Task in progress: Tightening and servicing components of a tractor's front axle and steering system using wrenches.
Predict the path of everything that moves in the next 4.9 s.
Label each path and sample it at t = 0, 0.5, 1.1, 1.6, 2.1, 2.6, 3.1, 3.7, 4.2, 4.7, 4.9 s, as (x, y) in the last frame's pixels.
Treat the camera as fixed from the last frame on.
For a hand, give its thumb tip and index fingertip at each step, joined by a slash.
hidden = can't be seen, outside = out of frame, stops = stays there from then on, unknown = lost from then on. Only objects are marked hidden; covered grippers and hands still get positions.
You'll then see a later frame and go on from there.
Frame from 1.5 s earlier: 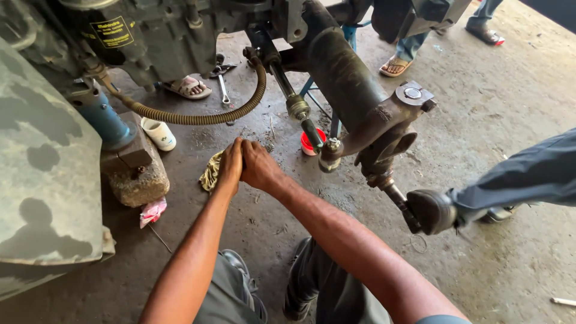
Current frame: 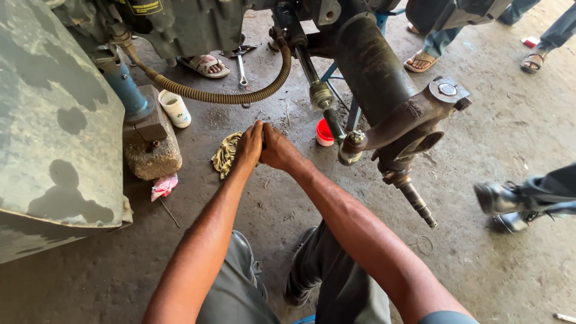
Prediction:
small greasy pale rag: hidden hidden (263, 145) (265, 128) (266, 124) (259, 138) (270, 123) (278, 113) (275, 103) (423, 98) (422, 96)
left hand: (258, 121)/(261, 127) (258, 122)/(263, 127) (256, 125)/(265, 135) (252, 126)/(260, 125) (251, 124)/(257, 127) (241, 124)/(252, 123) (248, 125)/(253, 118) (268, 111)/(267, 101) (274, 117)/(277, 97) (423, 108)/(410, 88) (430, 107)/(425, 102)
right hand: (256, 156)/(263, 131) (257, 156)/(262, 131) (259, 149)/(262, 134) (264, 127)/(267, 110) (258, 122)/(266, 107) (253, 127)/(253, 121) (276, 120)/(274, 110) (285, 110)/(280, 99) (271, 119)/(268, 89) (417, 76)/(406, 73) (418, 84)/(403, 80)

